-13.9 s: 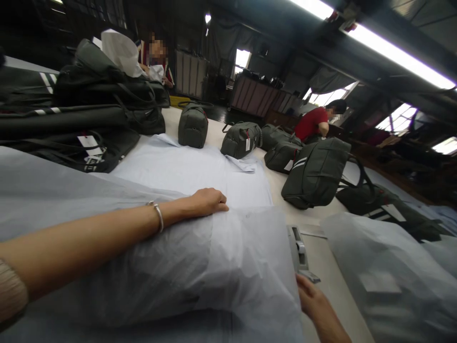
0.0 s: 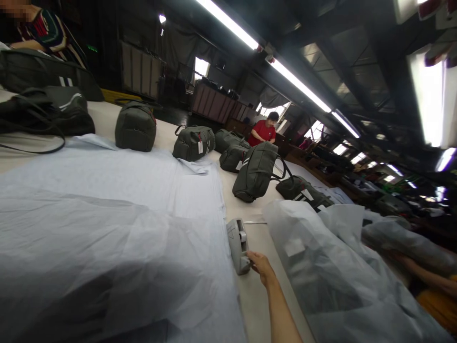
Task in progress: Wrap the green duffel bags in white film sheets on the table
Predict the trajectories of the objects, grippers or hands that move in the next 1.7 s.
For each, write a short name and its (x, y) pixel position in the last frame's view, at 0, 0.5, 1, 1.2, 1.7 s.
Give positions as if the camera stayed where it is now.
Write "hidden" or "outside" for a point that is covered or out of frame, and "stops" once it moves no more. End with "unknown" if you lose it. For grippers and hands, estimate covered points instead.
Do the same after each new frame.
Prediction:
white film sheet: hidden hidden (9, 283) outside outside

